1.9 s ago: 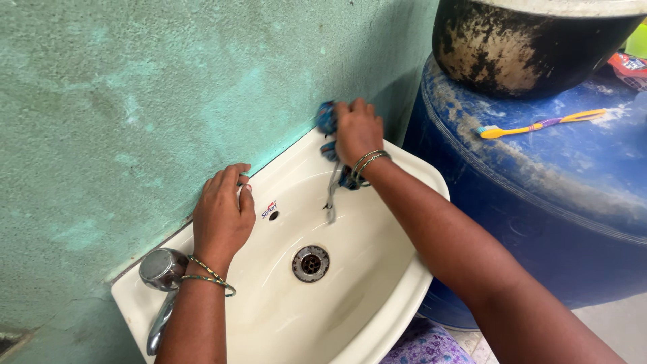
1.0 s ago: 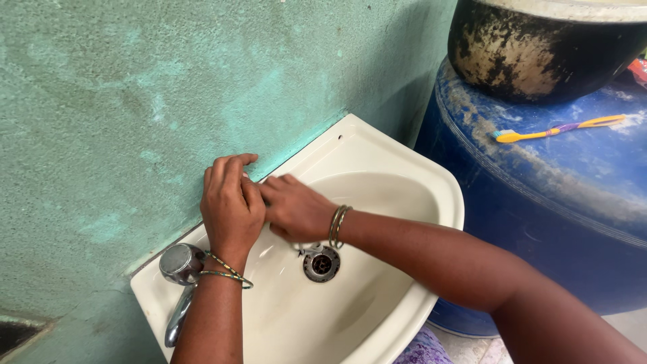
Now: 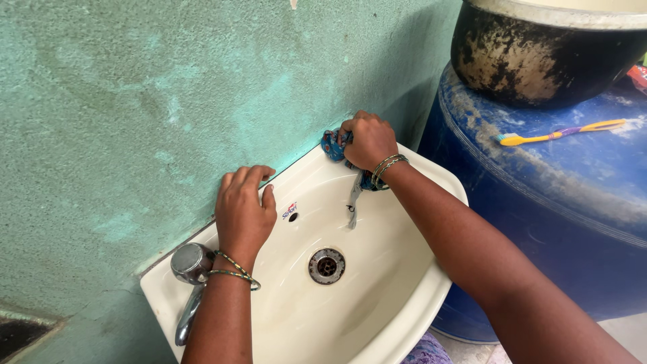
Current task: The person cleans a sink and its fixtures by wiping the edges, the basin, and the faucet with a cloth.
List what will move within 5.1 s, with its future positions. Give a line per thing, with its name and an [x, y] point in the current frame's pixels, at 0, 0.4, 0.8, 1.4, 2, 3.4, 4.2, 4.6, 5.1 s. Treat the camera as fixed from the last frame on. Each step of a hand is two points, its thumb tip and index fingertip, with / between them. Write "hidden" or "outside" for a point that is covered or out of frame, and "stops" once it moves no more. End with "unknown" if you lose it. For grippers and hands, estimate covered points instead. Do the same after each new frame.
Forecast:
blue patterned cloth: [339, 150] [338, 149] [337, 149] [337, 149] [334, 149] [339, 137] [346, 142] [403, 162] [354, 129]
left hand: [270, 188]/[270, 172] [271, 208]/[286, 196] [278, 207]/[288, 195] [276, 210]/[286, 198] [274, 208]/[287, 201] [266, 199]/[271, 181] [256, 202]/[259, 175] [249, 219]/[239, 177] [264, 278]/[244, 224]
right hand: [355, 146]/[342, 141] [353, 147]/[342, 140] [353, 148]/[342, 141] [352, 149]/[340, 141] [346, 150]/[339, 141] [353, 130]/[345, 124] [363, 154]/[355, 139] [423, 186]/[415, 162] [366, 140]/[356, 122]

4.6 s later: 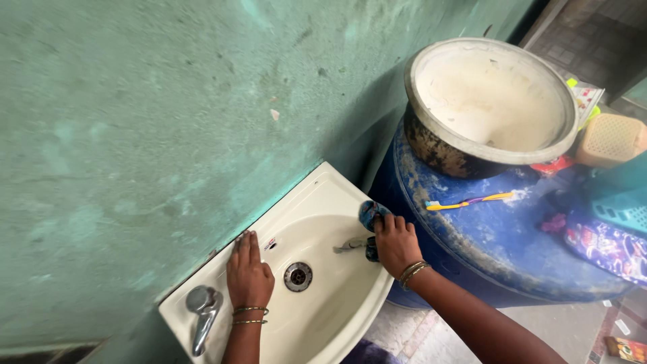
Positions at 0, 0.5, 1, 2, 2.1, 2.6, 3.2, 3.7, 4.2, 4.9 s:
blue patterned cloth: [372, 220] [338, 189] [256, 262] [319, 192] [329, 185] [359, 207] [368, 212] [333, 196] [303, 249] [341, 259]
left hand: [258, 262]/[251, 232] [270, 311]/[257, 277] [243, 322]/[187, 314] [243, 322]/[187, 313] [243, 322]/[194, 309] [259, 302]/[262, 263] [259, 320]/[262, 272] [265, 312]/[263, 272] [283, 300]/[259, 266] [285, 300]/[269, 283]
right hand: [384, 241]/[381, 221] [346, 200]/[340, 183] [272, 269]/[264, 253] [334, 192]/[316, 182] [344, 187]/[326, 175] [374, 214]/[363, 200] [382, 221]/[373, 207] [348, 208]/[337, 191] [291, 282]/[287, 245] [366, 266]/[356, 274]

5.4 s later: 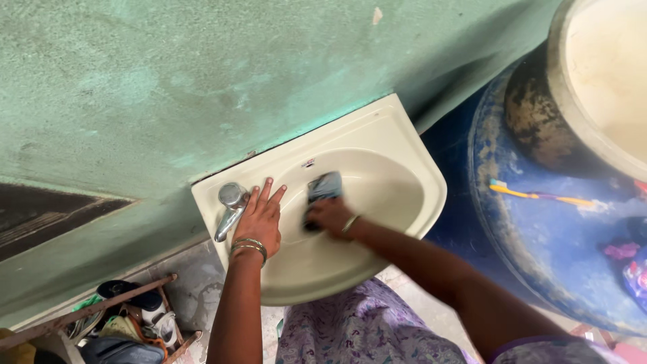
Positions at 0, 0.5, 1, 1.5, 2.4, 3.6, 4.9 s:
blue patterned cloth: [322, 194] [357, 211] [390, 127] [340, 138] [388, 136] [381, 127] [284, 152]
right hand: [326, 227]/[309, 217] [353, 231]/[354, 233] [397, 116]/[407, 91] [329, 163]/[326, 150] [399, 132]/[394, 110] [363, 156]/[379, 123] [301, 177]/[285, 148]

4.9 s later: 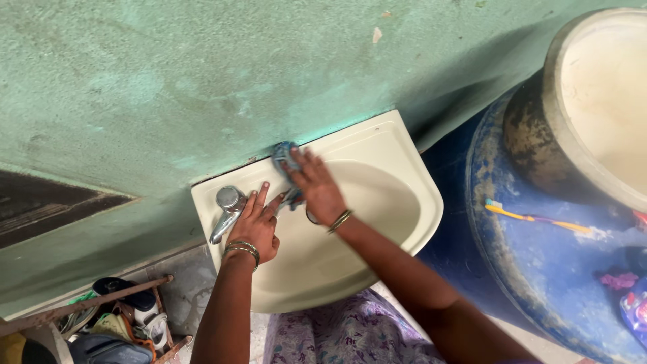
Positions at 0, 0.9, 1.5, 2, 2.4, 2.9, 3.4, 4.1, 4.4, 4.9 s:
blue patterned cloth: [286, 164] [325, 170] [310, 169] [383, 145] [406, 194] [385, 144] [400, 190] [303, 171] [261, 190] [256, 220]
left hand: [273, 238]/[268, 221] [275, 237]/[266, 229] [275, 235]/[267, 227] [275, 233]/[266, 227] [274, 233]/[265, 225] [273, 234]/[264, 230] [273, 233]/[267, 227] [274, 235]/[276, 215] [277, 236]/[281, 229] [190, 218]/[189, 205]
right hand: [301, 189]/[287, 160] [339, 171]/[332, 158] [322, 186]/[314, 167] [387, 159]/[383, 137] [424, 212]/[414, 188] [394, 160]/[384, 139] [407, 209]/[407, 182] [311, 190]/[300, 170] [274, 213]/[260, 196] [267, 241]/[255, 221]

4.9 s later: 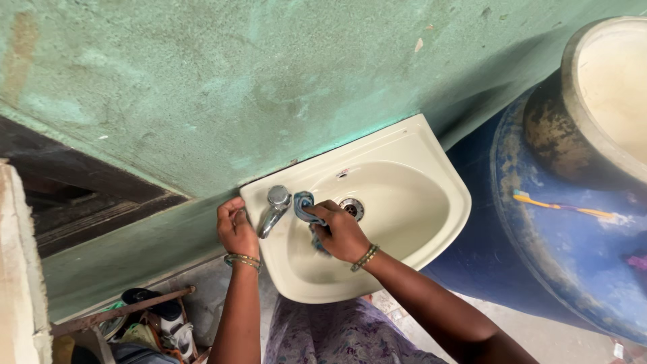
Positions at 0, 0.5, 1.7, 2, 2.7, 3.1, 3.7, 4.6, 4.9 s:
blue patterned cloth: [306, 209] [250, 207] [387, 164] [305, 211] [372, 218] [363, 234] [345, 205] [385, 144] [315, 173]
left hand: [240, 213]/[239, 201] [209, 227]/[209, 215] [319, 245]/[305, 221] [324, 243]/[307, 212] [324, 245]/[310, 227] [316, 246]/[310, 225] [315, 244]/[312, 224] [315, 243]/[311, 234] [314, 244]/[310, 231]
right hand: [316, 228]/[305, 210] [243, 239]/[255, 211] [376, 179]/[395, 170] [312, 231]/[307, 212] [385, 231]/[383, 218] [366, 226]/[360, 218] [355, 232]/[343, 215] [390, 165]/[384, 142] [337, 193]/[319, 179]

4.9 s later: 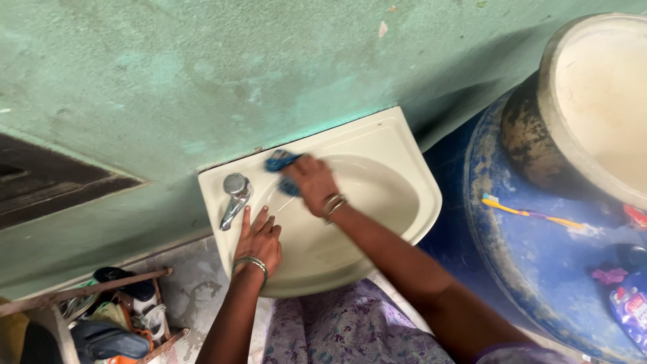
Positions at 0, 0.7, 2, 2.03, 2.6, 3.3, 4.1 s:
blue patterned cloth: [283, 167] [398, 165] [397, 213] [393, 216] [305, 266] [274, 277] [285, 230]
left hand: [277, 240]/[275, 227] [277, 246]/[272, 235] [288, 250]/[283, 247] [287, 250]/[283, 245] [272, 241]/[277, 225] [258, 240]/[261, 221] [256, 242]/[262, 231]
right hand: [306, 189]/[287, 173] [412, 182]/[400, 168] [395, 229]/[401, 208] [388, 235]/[395, 215] [321, 284]/[303, 256] [287, 278]/[259, 275] [308, 247]/[280, 231]

